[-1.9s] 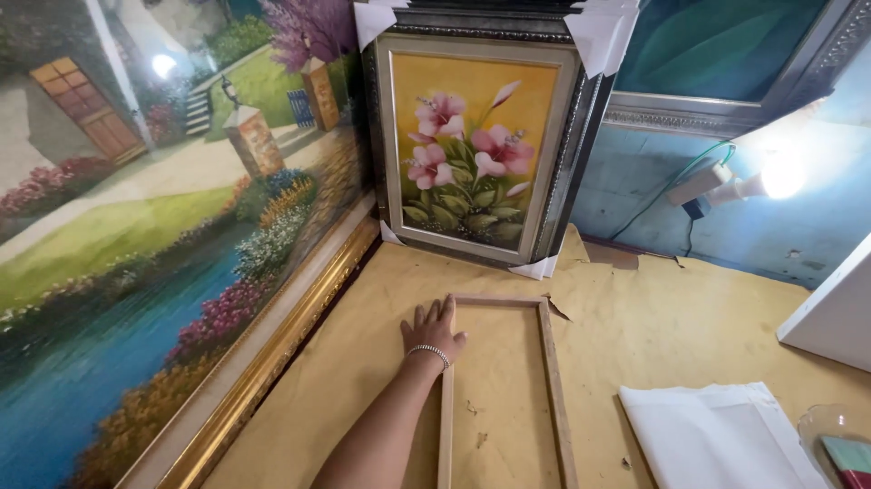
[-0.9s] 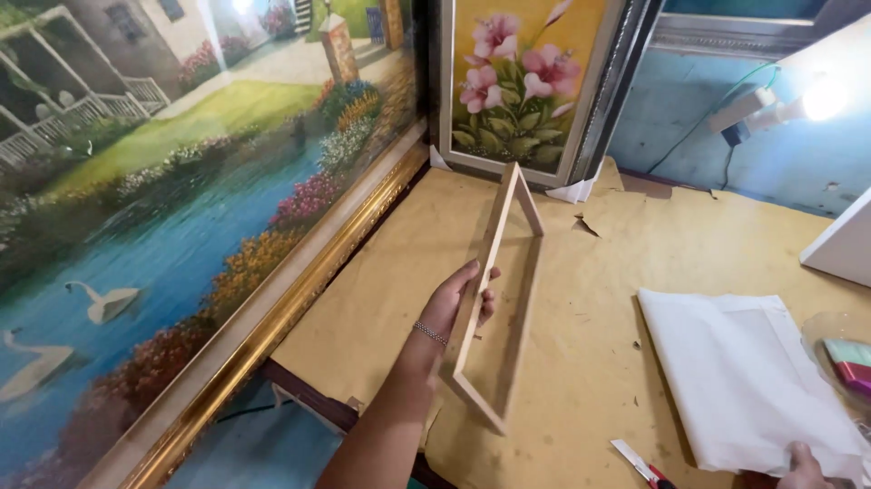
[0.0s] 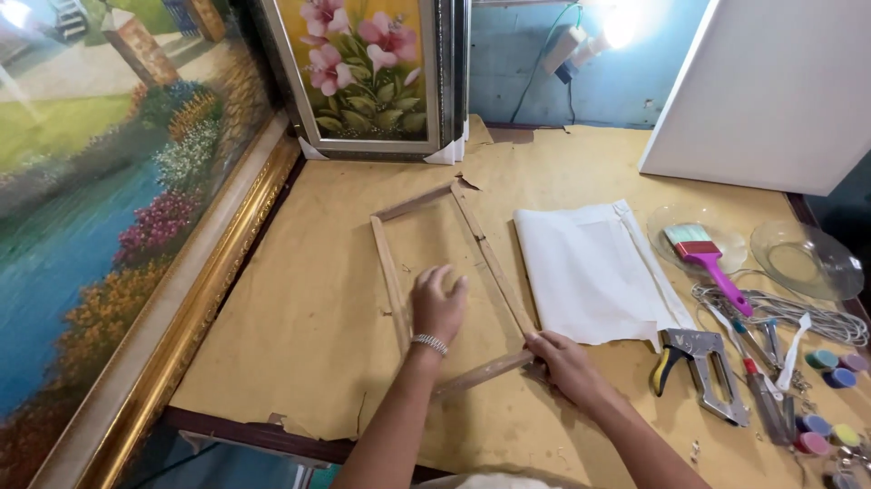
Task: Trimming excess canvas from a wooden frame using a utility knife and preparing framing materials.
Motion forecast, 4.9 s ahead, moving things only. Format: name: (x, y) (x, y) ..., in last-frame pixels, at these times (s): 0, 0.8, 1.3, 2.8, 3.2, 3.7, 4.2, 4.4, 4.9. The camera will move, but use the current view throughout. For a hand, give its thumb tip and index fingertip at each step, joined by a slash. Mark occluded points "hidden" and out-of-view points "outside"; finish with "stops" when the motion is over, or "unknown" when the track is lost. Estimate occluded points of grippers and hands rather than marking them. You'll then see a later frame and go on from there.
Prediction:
rectangular wooden stretcher frame: (449, 285) (503, 252) (462, 256) (465, 282) (465, 282) (465, 282) hidden hidden hidden
white canvas cloth: (595, 274) (595, 274) (595, 274) (434, 94) (455, 260) (458, 260) (460, 270) (458, 278) (457, 269)
left hand: (462, 279)/(453, 269) (491, 332)/(476, 322) (434, 313)/(418, 283) (369, 129)/(327, 128) (402, 256)/(378, 262) (410, 285)/(422, 287) (417, 339)/(413, 347) (427, 373)/(419, 360) (412, 352)/(385, 379)
right hand: (528, 333)/(528, 358) (546, 300)/(570, 277) (619, 317)/(621, 322) outside (522, 233)/(516, 253) (532, 253)/(527, 274) (548, 319)/(553, 332) (546, 331)/(555, 340) (538, 325)/(546, 332)

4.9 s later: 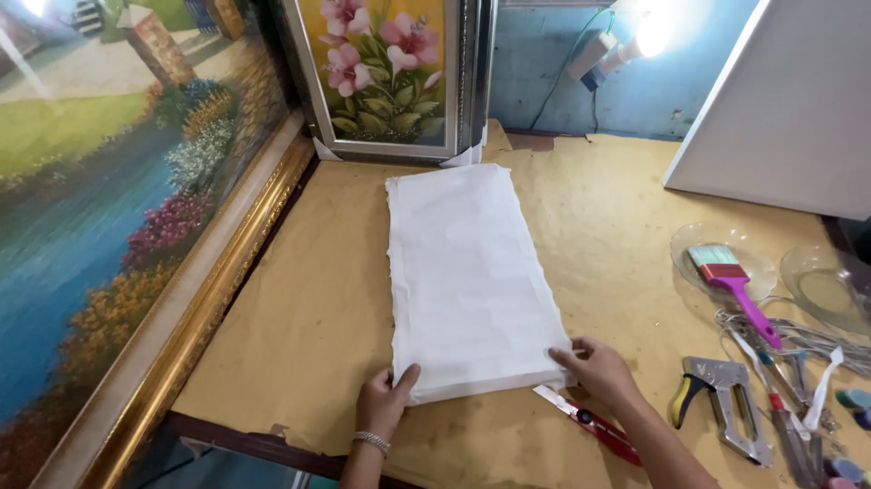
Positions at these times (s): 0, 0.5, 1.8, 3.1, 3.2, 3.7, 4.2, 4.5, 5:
white canvas cloth: (467, 278) (473, 274) (478, 277) (484, 272) (484, 273) (477, 276) (473, 274) (474, 273) (483, 270)
left hand: (419, 368)/(390, 395) (440, 378)/(426, 368) (436, 371)/(426, 357) (437, 367)/(428, 358) (434, 366)/(423, 353) (434, 370)/(423, 358) (419, 353)/(417, 359) (415, 353)/(414, 353) (445, 355)/(425, 339)
right hand: (551, 349)/(558, 355) (555, 348)/(566, 359) (576, 346)/(575, 342) (577, 339)/(579, 343) (579, 337)/(576, 340) (579, 338)/(582, 341) (567, 335)/(567, 335) (568, 333)/(572, 333) (541, 339)/(530, 337)

